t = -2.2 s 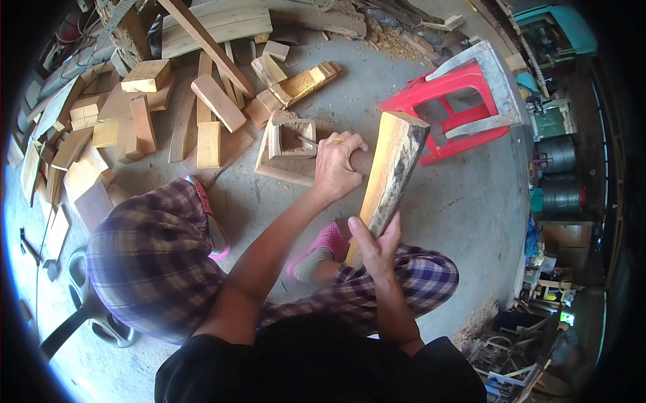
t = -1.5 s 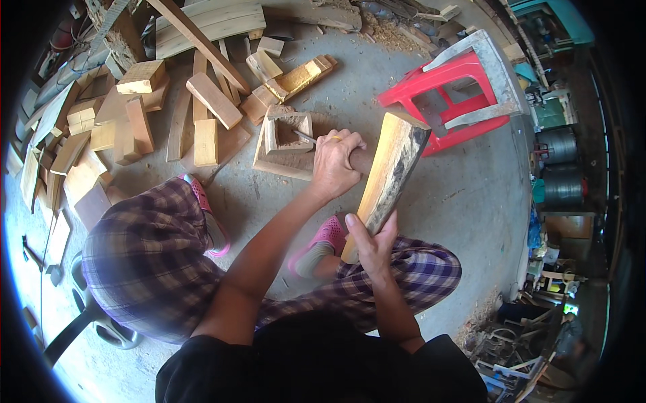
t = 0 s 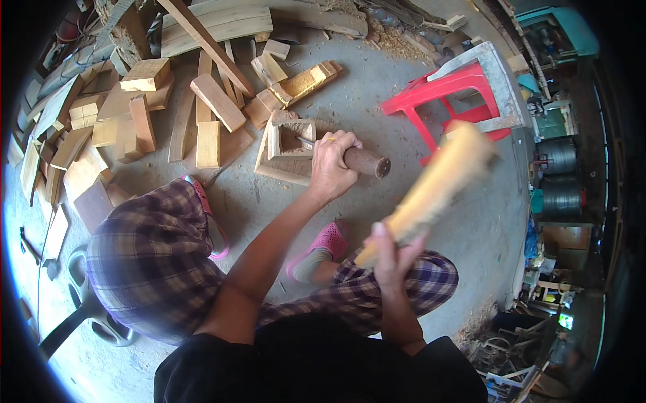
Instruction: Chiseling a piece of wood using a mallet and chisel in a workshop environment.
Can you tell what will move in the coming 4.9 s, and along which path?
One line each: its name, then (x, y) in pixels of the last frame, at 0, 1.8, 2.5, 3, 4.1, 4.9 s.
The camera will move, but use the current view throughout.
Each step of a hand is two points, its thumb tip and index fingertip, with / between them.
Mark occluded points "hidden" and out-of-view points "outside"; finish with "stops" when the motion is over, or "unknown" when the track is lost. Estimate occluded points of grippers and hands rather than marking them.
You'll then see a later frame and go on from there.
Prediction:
wooden club mallet with bark edge: (432, 191) (402, 184) (456, 196) (451, 195) (381, 186) (431, 193)
right hand: (373, 226)/(402, 205) (364, 234)/(397, 204) (390, 232)/(431, 202) (382, 228)/(420, 200) (350, 229)/(374, 206) (366, 236)/(394, 212)

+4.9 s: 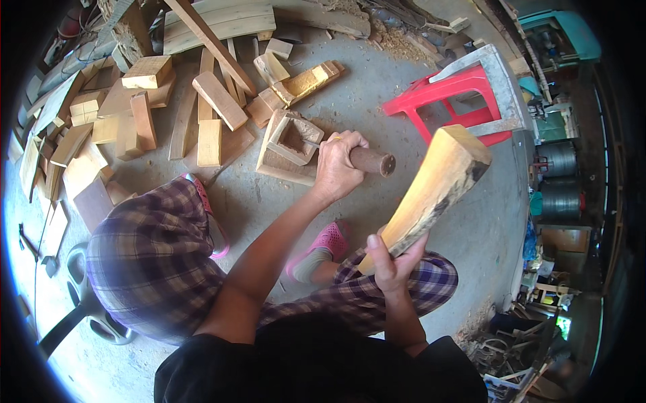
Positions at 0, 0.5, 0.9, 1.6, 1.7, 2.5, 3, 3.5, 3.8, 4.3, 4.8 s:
wooden club mallet with bark edge: (432, 194) (397, 187) (386, 191) (312, 207) (316, 206) (399, 193) (376, 189) (396, 188) (392, 184) (378, 189) (373, 192)
chisel with round brown handle: (354, 157) (353, 156) (353, 158) (351, 173) (352, 172) (346, 156) (345, 154) (345, 155) (347, 157) (349, 158) (343, 158)
left hand: (362, 163)/(361, 151) (358, 163)/(361, 152) (360, 164)/(361, 152) (350, 171)/(352, 164) (349, 170)/(351, 165) (355, 160)/(351, 149) (359, 156)/(353, 147) (357, 158)/(351, 147) (357, 160)/(353, 151) (365, 164)/(361, 151) (360, 164)/(356, 153)
right hand: (368, 236)/(395, 213) (361, 229)/(386, 205) (352, 232)/(375, 210) (309, 258)/(325, 232) (313, 258)/(329, 231) (370, 232)/(394, 208) (350, 236)/(375, 214) (361, 226)/(386, 202) (362, 223)/(390, 198) (350, 229)/(371, 209) (350, 234)/(372, 212)

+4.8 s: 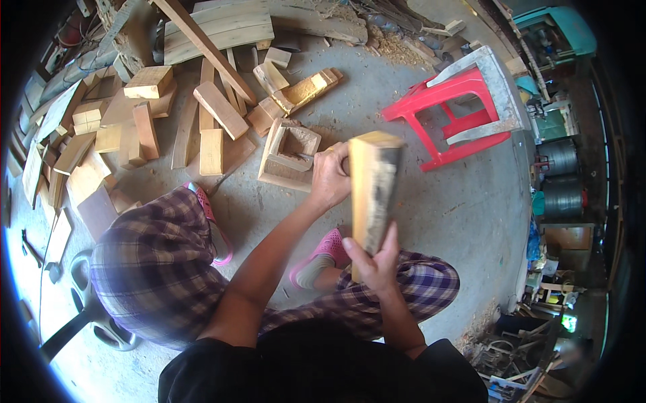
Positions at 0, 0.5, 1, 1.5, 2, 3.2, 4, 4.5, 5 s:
wooden club mallet with bark edge: (372, 196) (433, 197) (430, 191) (392, 191) (377, 194) (412, 194) (413, 192) (369, 194) (347, 197)
chisel with round brown handle: (343, 164) (346, 162) (348, 163) (346, 163) (345, 160) (343, 161) (344, 161) (341, 159) (377, 168)
left hand: (360, 170)/(355, 159) (357, 166)/(352, 157) (357, 165)/(352, 157) (357, 167)/(353, 158) (357, 163)/(352, 155) (356, 164)/(351, 155) (355, 164)/(349, 156) (364, 162)/(349, 154) (341, 170)/(334, 156)
right hand: (351, 239)/(372, 216) (380, 232)/(408, 209) (381, 224)/(406, 201) (360, 232)/(383, 208) (353, 233)/(376, 213) (366, 230)/(387, 210) (365, 230)/(387, 208) (344, 237)/(366, 216) (328, 244)/(349, 220)

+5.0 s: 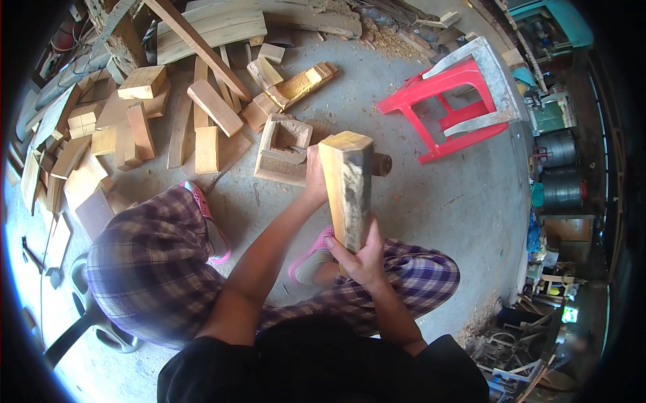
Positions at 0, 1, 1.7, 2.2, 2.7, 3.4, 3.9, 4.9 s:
wooden club mallet with bark edge: (348, 191) (405, 192) (363, 191) (365, 191) (359, 192) (390, 190) (407, 194) (326, 195)
chisel with round brown handle: (378, 163) (344, 157) (335, 157) (340, 158) (385, 167) (346, 159) (341, 153) (346, 160)
left hand: (342, 166)/(335, 152) (355, 161)/(351, 153) (361, 162)/(354, 151) (366, 166)/(357, 150) (357, 164)/(353, 152) (354, 163)/(352, 154) (356, 158)/(348, 149) (356, 162)/(352, 154)
right hand: (329, 239)/(350, 215) (361, 227)/(382, 204) (337, 238)/(357, 213) (338, 235)/(359, 210) (338, 230)/(359, 211) (358, 227)/(381, 205) (370, 226)/(392, 205) (323, 243)/(341, 218)

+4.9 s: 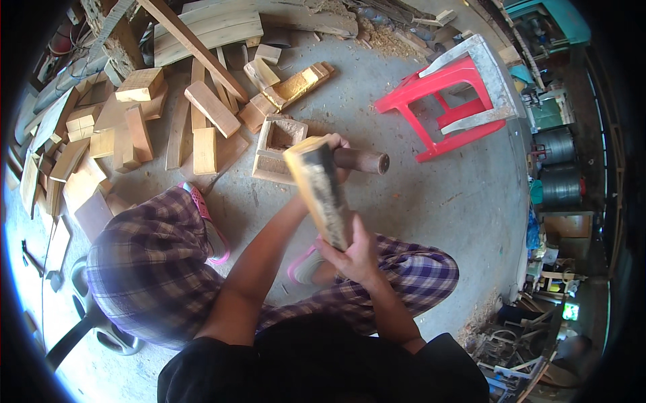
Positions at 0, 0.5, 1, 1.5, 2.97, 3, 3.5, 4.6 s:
wooden club mallet with bark edge: (321, 193) (288, 220) (302, 210) (379, 186) (433, 194) (448, 197) (461, 199) (396, 193)
left hand: (351, 160)/(347, 152) (352, 162)/(347, 153) (353, 159)/(346, 152) (349, 159)/(344, 152) (355, 164)/(351, 152) (354, 164)/(350, 152) (363, 171)/(358, 159) (366, 166)/(358, 156)
right hand: (319, 242)/(337, 217) (303, 259)/(316, 228) (310, 256)/(327, 225) (355, 226)/(378, 207) (382, 230)/(405, 206) (391, 231)/(416, 206) (398, 231)/(422, 205) (364, 231)/(386, 206)

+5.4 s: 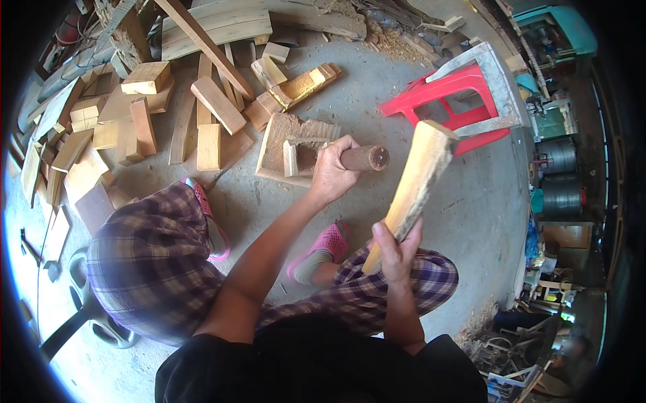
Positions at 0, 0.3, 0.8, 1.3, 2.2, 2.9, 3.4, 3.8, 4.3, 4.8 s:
wooden club mallet with bark edge: (414, 191) (374, 201) (362, 206) (366, 203) (373, 204) (350, 205) (425, 193) (437, 198) (401, 196) (400, 196)
chisel with round brown handle: (349, 159) (333, 150) (325, 144) (330, 148) (316, 137) (336, 146) (332, 145) (333, 144) (330, 141) (328, 143)
left hand: (367, 163)/(356, 156) (357, 153)/(347, 148) (354, 145)/(343, 140) (355, 147)/(343, 144) (340, 136)/(329, 139) (353, 149)/(343, 148) (353, 144)/(345, 139) (355, 145)/(344, 141) (352, 141)/(341, 140) (350, 143)/(340, 141)
right hand: (375, 228)/(395, 204) (344, 243)/(361, 221) (335, 249)/(356, 225) (338, 245)/(358, 223) (338, 249)/(359, 225) (332, 251)/(353, 224) (400, 223)/(403, 202) (406, 230)/(411, 202) (378, 217)/(382, 204) (364, 229)/(380, 211)

